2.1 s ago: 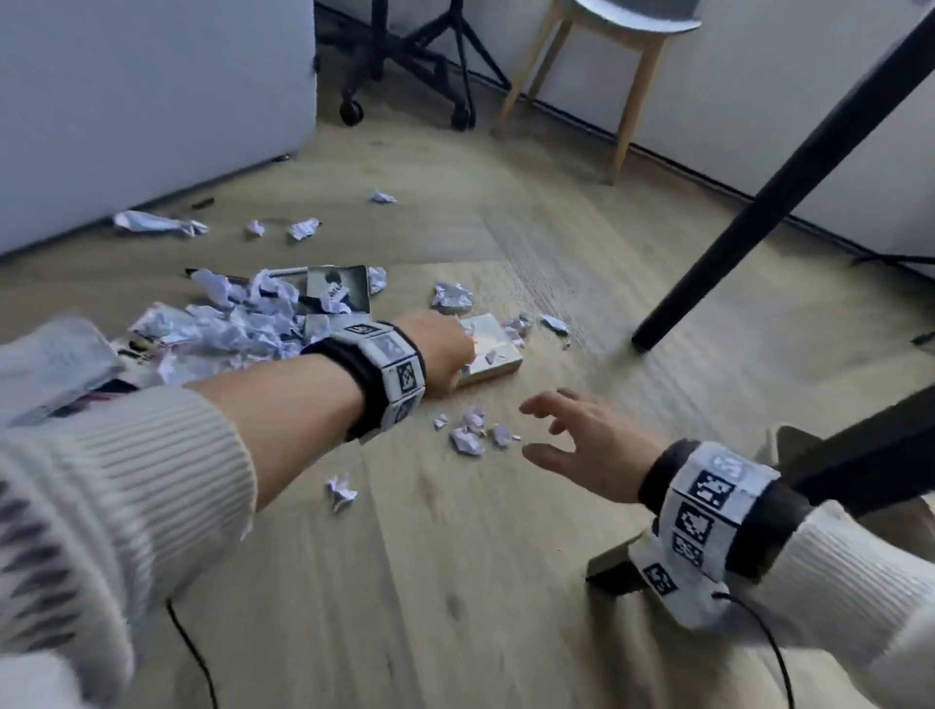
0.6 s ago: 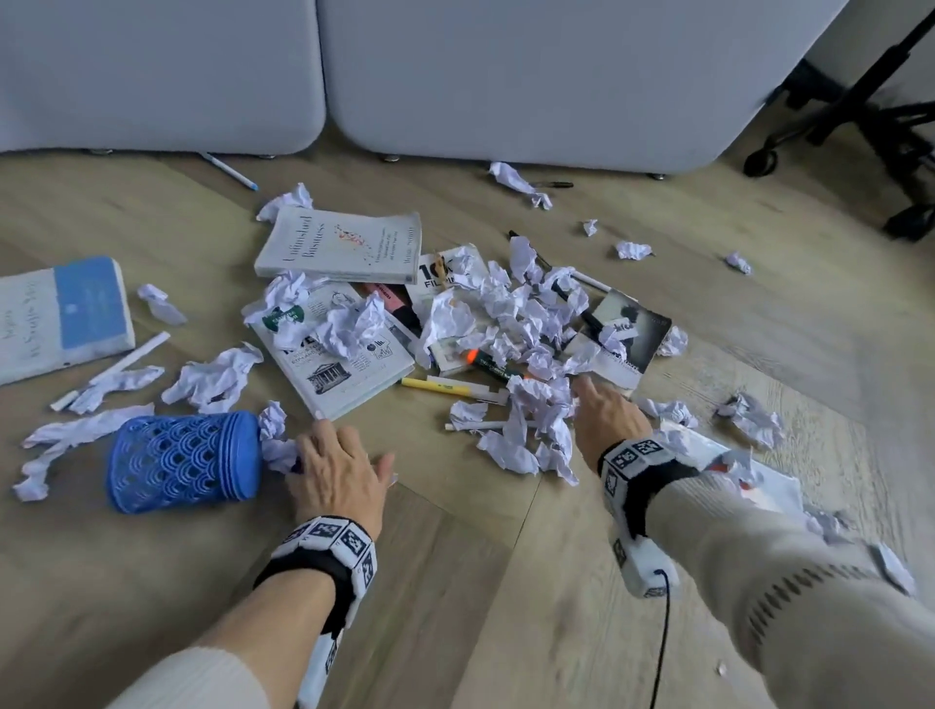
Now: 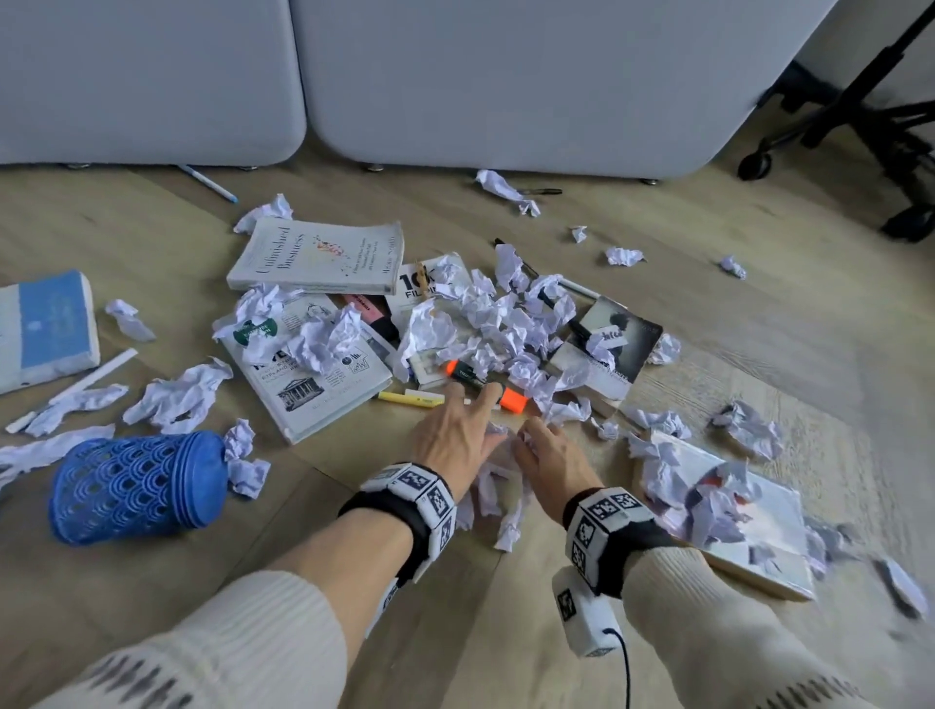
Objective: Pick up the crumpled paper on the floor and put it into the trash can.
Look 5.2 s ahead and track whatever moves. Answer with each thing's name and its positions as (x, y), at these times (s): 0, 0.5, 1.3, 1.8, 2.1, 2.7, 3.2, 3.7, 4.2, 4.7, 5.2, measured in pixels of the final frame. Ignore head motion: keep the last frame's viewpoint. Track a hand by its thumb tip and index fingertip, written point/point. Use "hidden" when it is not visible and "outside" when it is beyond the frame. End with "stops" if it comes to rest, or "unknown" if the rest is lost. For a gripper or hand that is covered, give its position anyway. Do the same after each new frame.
bunch of crumpled white paper: (690, 490) (681, 474) (628, 465) (615, 474) (658, 509) outside hidden hidden outside outside hidden
handful of crumpled white paper: (494, 490) (507, 507) (577, 403) (580, 451) (610, 472) outside hidden outside hidden hidden hidden
white pen: (473, 455) (490, 465) (466, 434) (466, 434) hidden hidden hidden hidden hidden hidden hidden
left hand: (505, 428)/(492, 392) (555, 501)/(482, 471) (584, 411)/(572, 384) (566, 432)/(581, 426) (602, 457)/(602, 448) outside unknown
right hand: (513, 438)/(523, 449) (722, 478)/(737, 475) (647, 476)/(655, 468) (635, 465)/(645, 455) (699, 510)/(706, 516) outside unknown

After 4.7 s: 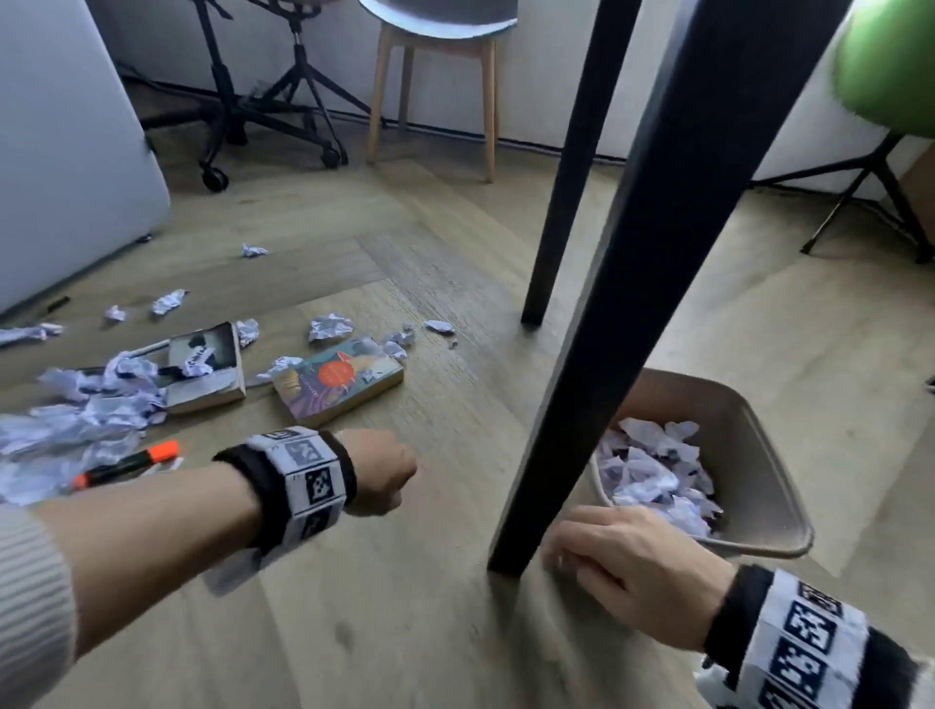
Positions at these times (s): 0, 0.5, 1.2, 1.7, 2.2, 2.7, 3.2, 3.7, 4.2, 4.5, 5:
crumpled paper ball: (330, 327) (330, 327) (330, 327) (330, 327) (330, 327) (337, 325) (365, 330) (373, 325) (368, 344) (374, 360) (339, 359)
left hand: (387, 484)/(377, 485) (276, 424)/(282, 405) (241, 407)/(236, 407) (253, 351)/(250, 356) (267, 363)/(287, 359) (315, 324)/(308, 316) (352, 332)/(353, 331) (385, 330)/(371, 327) (352, 338)/(347, 327) (354, 340)/(362, 345) (329, 348)/(324, 350)
right hand: (581, 559)/(550, 572) (372, 475)/(371, 477) (403, 446)/(402, 441) (367, 355)/(365, 354) (375, 372)/(374, 374) (391, 345)/(392, 325) (455, 353)/(449, 350) (452, 343)/(459, 345) (436, 337)/(427, 323) (428, 335)/(425, 324) (405, 331)/(413, 335)

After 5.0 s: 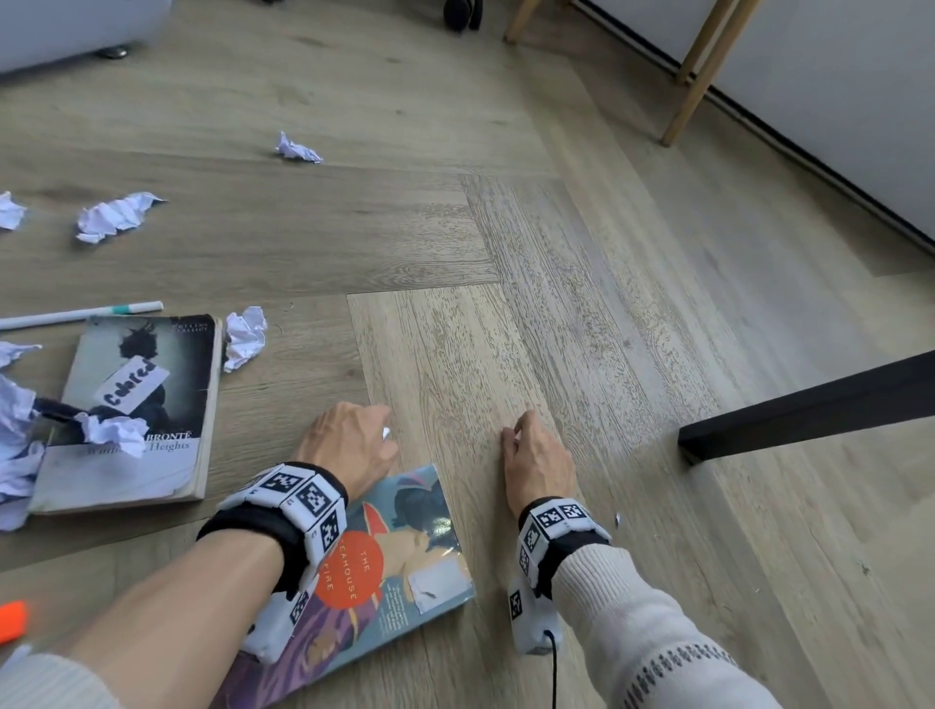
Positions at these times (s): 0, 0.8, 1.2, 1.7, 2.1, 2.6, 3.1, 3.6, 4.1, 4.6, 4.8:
left hand: (378, 428)/(369, 439) (404, 431)/(400, 440) (295, 442)/(285, 443) outside outside outside outside outside outside outside outside
right hand: (510, 422)/(518, 430) (615, 519)/(623, 528) (577, 474)/(580, 491) (382, 520)/(377, 526) (68, 579)/(79, 592) (270, 485)/(309, 458) (272, 466)/(290, 445) (125, 532)/(115, 527) outside outside outside

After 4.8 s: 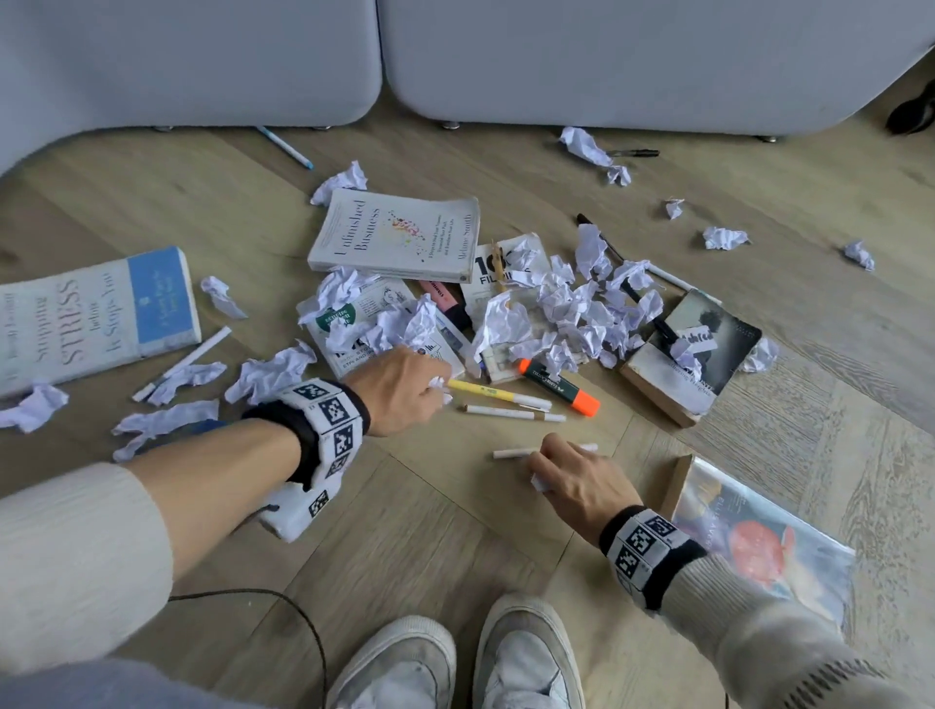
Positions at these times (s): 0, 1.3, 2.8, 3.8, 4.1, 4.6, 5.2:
large crumpled paper wad: (405, 326) (410, 304) outside hidden hidden hidden hidden
crumpled paper strips: (164, 422) (221, 375) outside hidden hidden hidden hidden
left hand: (438, 382)/(424, 396) (195, 376)/(194, 386) outside unknown
right hand: (541, 472)/(543, 473) (399, 329)/(398, 306) outside unknown

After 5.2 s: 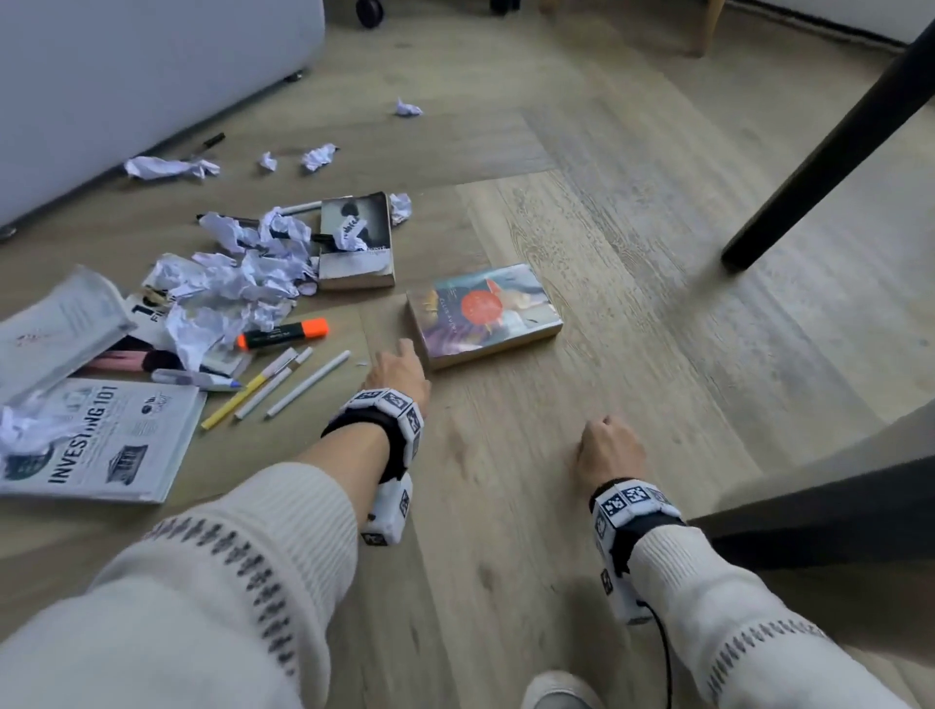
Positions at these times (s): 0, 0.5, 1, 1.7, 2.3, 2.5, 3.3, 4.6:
clump of crumpled white paper: (241, 281) (241, 281) (241, 281) (241, 281) (236, 273) (257, 285) (321, 224) (217, 238)
left hand: (424, 383)/(408, 358) (346, 359)/(340, 361) (179, 326)/(149, 330) (169, 303)/(172, 311) (197, 265)/(193, 265) (238, 259)/(232, 259) (263, 304)/(270, 293) (184, 295)/(177, 290)
right hand: (598, 443)/(592, 443) (464, 393)/(449, 389) (338, 339)/(352, 324) (331, 298)/(339, 306) (247, 274)/(250, 258) (275, 283)/(267, 277) (327, 233)/(347, 227) (238, 258)/(202, 211)

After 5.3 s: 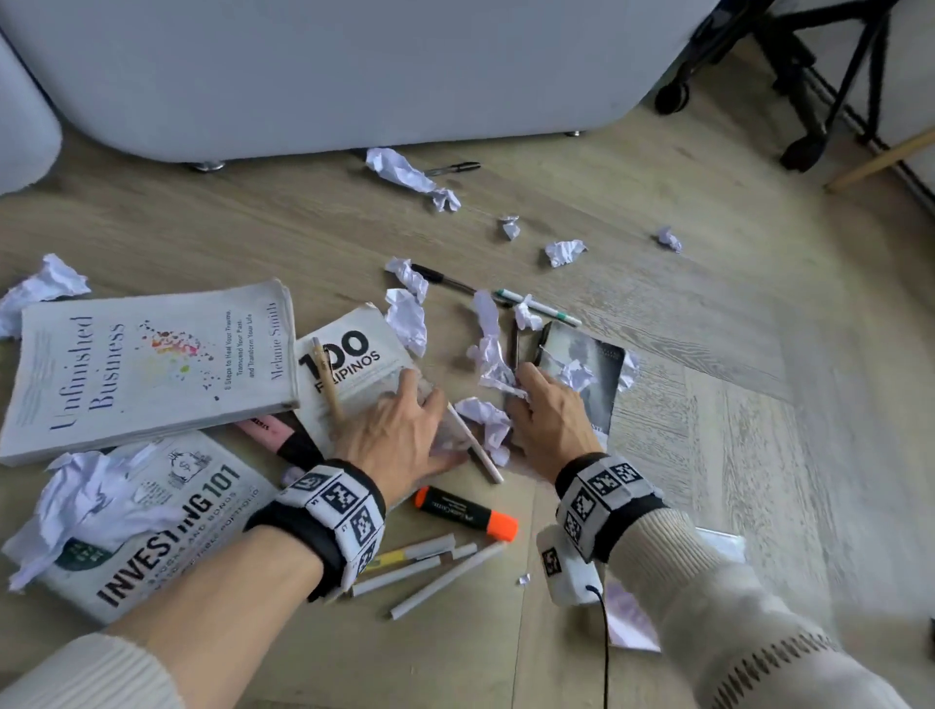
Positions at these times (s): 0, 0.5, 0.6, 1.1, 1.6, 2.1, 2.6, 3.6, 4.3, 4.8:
clump of crumpled white paper: (497, 365) (758, 564) (842, 653) outside hidden hidden hidden hidden hidden hidden
left hand: (467, 445)/(427, 413) (628, 497)/(606, 483) (718, 521)/(689, 507) outside unknown
right hand: (515, 398)/(523, 401) (759, 596)/(755, 616) (847, 699)/(804, 666) outside unknown

